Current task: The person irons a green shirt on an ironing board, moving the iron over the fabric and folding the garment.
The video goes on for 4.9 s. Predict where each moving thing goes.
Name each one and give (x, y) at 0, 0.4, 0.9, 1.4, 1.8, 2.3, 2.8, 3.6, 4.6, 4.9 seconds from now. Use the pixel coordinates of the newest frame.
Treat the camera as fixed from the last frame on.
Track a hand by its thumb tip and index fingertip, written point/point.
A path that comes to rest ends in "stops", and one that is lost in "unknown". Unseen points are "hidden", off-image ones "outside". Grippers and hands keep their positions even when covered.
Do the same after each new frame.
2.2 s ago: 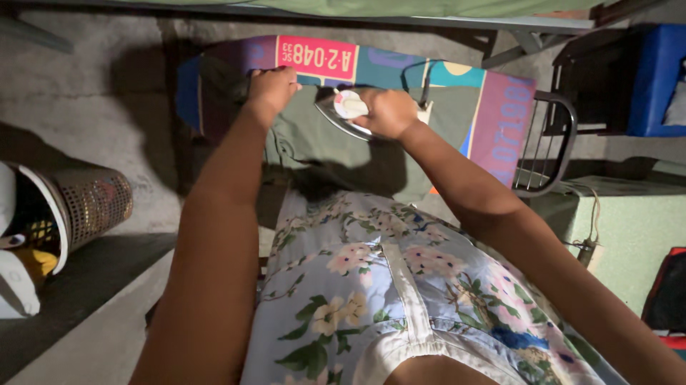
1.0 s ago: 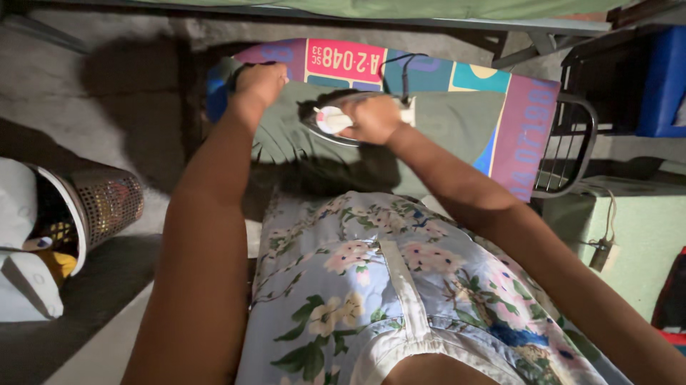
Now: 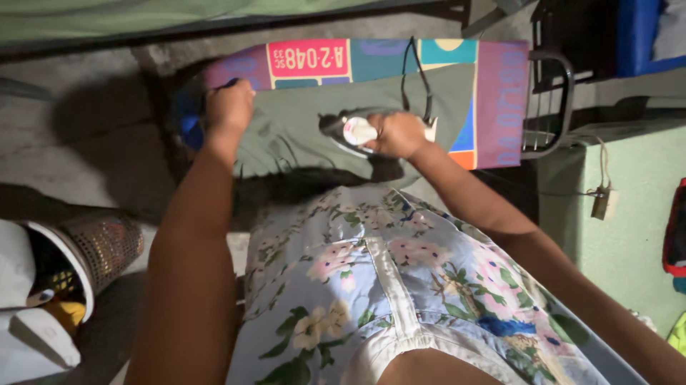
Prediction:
white clothes iron: (375, 133) (456, 108) outside outside outside (675, 29) (685, 32) (599, 62) stops
olive green shirt: (319, 139) (331, 125) (336, 113) (394, 100) (410, 97) (416, 94) (415, 104) (401, 127) (345, 180) (320, 178)
left hand: (252, 92)/(246, 95) (248, 97)/(240, 98) (266, 53)/(266, 60) (363, 35)/(363, 40) (394, 50)/(391, 58) (405, 45)/(401, 52) (401, 62)/(398, 67) (377, 86)/(374, 94) (321, 169)/(317, 172) (301, 186)/(295, 189)
right hand: (365, 146)/(373, 126) (407, 129)/(414, 111) (547, 54)/(552, 47) (553, 65)/(571, 60) (533, 64)/(550, 58) (526, 67)/(542, 65) (524, 63)/(554, 45) (525, 64)/(539, 53) (301, 150)/(308, 159) (284, 147)/(282, 152)

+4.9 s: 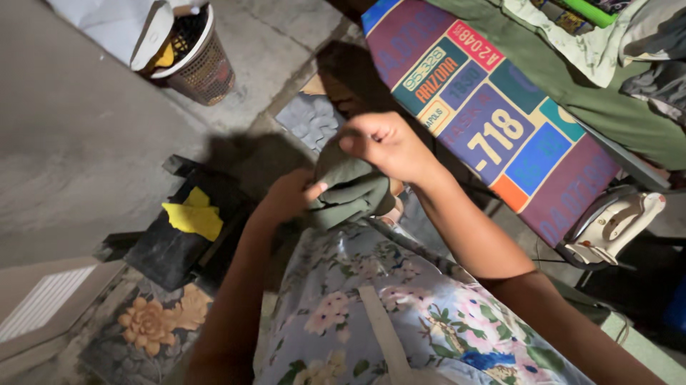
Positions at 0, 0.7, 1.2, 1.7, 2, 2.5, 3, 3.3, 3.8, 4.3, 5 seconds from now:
olive green shirt: (347, 190) (306, 222) (308, 225) (316, 209) (337, 167) (381, 169) (325, 193) (292, 156) (276, 48) outside outside
left hand: (325, 187)/(318, 185) (266, 177)/(274, 184) (262, 168)/(275, 166) (267, 155)/(288, 155) (242, 139)/(266, 129) (285, 107)/(292, 89) (332, 171)/(327, 159) (277, 101)/(279, 95) outside outside outside
right hand: (346, 144)/(341, 147) (327, 162)/(330, 140) (340, 171)/(338, 153) (335, 159)/(334, 147) (374, 78)/(374, 83) (395, 75)/(395, 82) (326, 145)/(324, 141) (316, 85)/(315, 81) outside outside outside

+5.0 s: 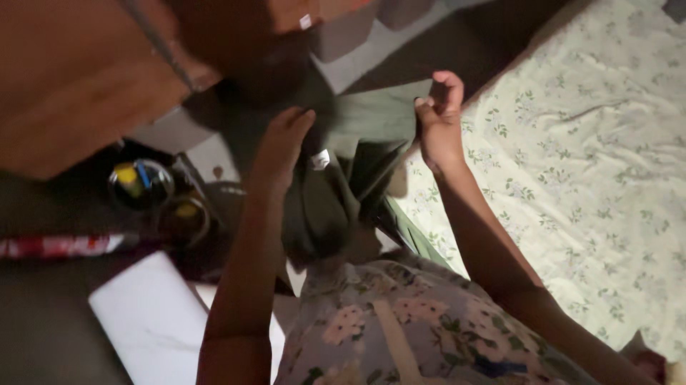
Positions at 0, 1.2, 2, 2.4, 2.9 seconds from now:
olive green shirt: (341, 176) (358, 294) (361, 263) (369, 251) (457, 256)
left hand: (308, 116)/(315, 120) (370, 229)/(376, 231) (387, 212)/(393, 213) (393, 191)/(403, 189) (469, 211)/(480, 188)
right hand: (417, 104)/(435, 78) (427, 291)/(432, 291) (415, 240)/(416, 235) (463, 229)/(469, 218) (551, 201)/(551, 189)

